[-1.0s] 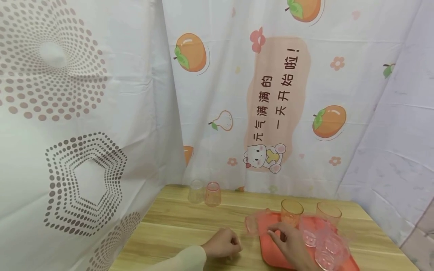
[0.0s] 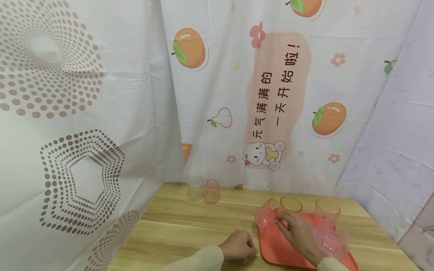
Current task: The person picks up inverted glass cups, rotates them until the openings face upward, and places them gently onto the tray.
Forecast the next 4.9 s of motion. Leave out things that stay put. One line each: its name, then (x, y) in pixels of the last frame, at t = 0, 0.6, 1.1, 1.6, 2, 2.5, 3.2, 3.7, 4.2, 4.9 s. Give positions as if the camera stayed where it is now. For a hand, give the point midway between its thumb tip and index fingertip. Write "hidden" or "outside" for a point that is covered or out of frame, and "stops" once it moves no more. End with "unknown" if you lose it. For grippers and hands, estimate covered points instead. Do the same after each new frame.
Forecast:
right hand: (275, 224) (274, 222) (276, 223) (273, 221) (271, 220) (271, 217) (274, 220) (270, 246) (265, 261) (269, 267)

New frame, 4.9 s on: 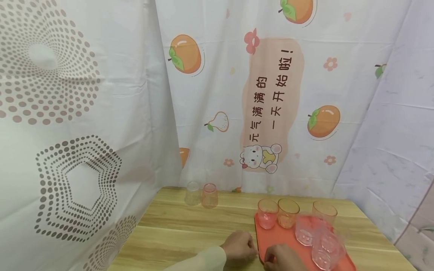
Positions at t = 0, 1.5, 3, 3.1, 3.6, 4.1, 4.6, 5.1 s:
left hand: (254, 257) (198, 202) (191, 190) (191, 188) (192, 186) (193, 187) (189, 188) (186, 192)

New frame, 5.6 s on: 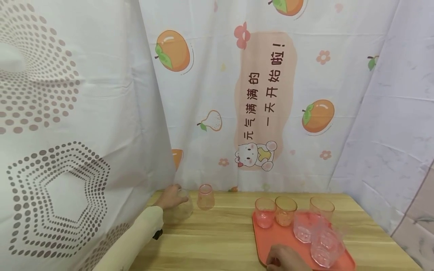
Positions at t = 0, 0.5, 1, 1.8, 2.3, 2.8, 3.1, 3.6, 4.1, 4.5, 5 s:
clear glass cup: (182, 204) (187, 207) (193, 212) (212, 223) (220, 230) (227, 233) (229, 233) (233, 232) (237, 233) stops
left hand: (182, 195) (185, 199) (193, 207) (212, 217) (218, 224) (223, 229) (224, 229) (227, 229) (225, 231) (224, 234) (227, 238)
right hand: outside outside outside outside outside (263, 267) (256, 262) (244, 258) (247, 248) (248, 246) (251, 245)

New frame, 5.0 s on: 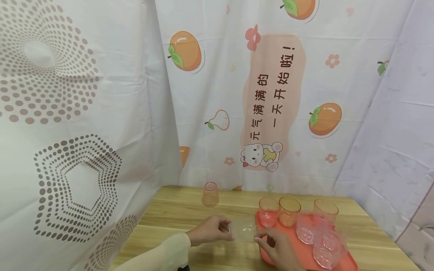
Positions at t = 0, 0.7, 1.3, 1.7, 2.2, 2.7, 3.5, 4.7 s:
clear glass cup: (243, 230) (251, 227) (262, 224) (270, 224) (280, 225) (284, 227) stops
left hand: (231, 234) (239, 248) (246, 252) (254, 255) (258, 260) stops
right hand: (255, 242) (262, 240) (270, 237) (278, 236) (285, 235) (287, 235) (288, 236) (277, 254)

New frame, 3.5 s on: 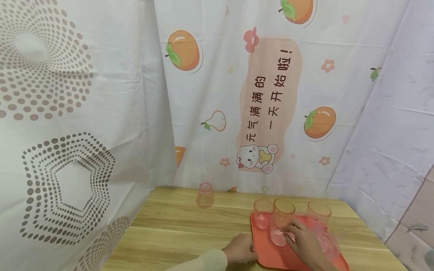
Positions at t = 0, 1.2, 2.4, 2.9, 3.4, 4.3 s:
left hand: (254, 263) (253, 263) (251, 254) (234, 228) (211, 202) (204, 189)
right hand: (282, 237) (272, 256) outside stops

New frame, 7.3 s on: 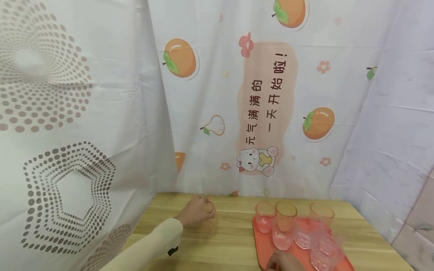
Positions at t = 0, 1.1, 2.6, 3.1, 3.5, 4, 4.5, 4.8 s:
pink glass cup: (210, 216) (221, 233) (235, 246) (239, 248) (240, 247) (243, 246) (252, 244) (257, 240)
left hand: (211, 215) (223, 228) (233, 238) (232, 240) (231, 240) (232, 245) (232, 254) (236, 259)
right hand: outside outside (263, 270) (254, 268) (252, 262) (256, 256) (261, 255) (264, 255)

